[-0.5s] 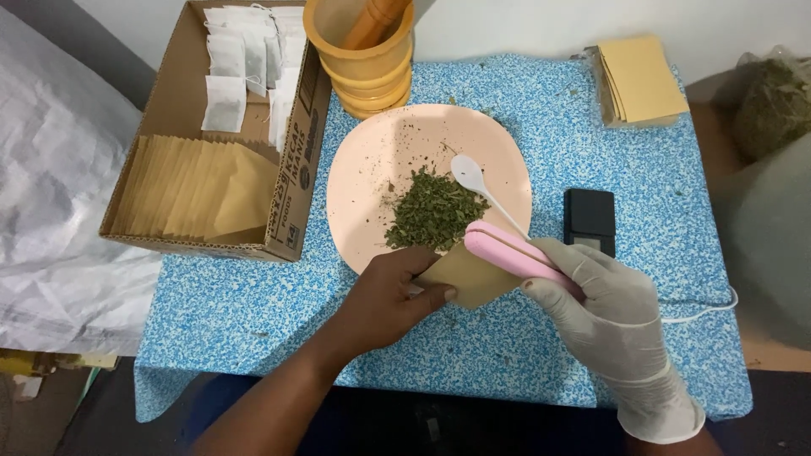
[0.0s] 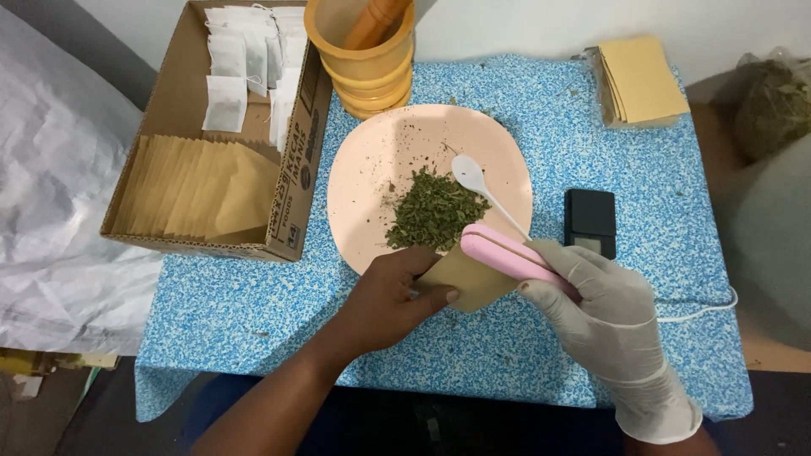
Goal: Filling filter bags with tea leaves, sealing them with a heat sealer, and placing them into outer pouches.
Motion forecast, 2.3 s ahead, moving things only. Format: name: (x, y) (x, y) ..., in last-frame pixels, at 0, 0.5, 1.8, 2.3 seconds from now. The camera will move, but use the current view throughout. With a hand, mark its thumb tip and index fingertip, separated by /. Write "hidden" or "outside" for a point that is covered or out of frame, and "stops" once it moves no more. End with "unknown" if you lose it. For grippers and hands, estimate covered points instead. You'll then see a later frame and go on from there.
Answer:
pink handheld heat sealer: (513, 260) (511, 261) (630, 196) (663, 175)
left hand: (452, 288)/(444, 286) (452, 290)/(441, 287) (453, 283)/(459, 275) (461, 284)/(461, 256)
right hand: (526, 283)/(532, 243) (524, 286)/(531, 245) (631, 225)/(639, 173) (647, 192)/(682, 201)

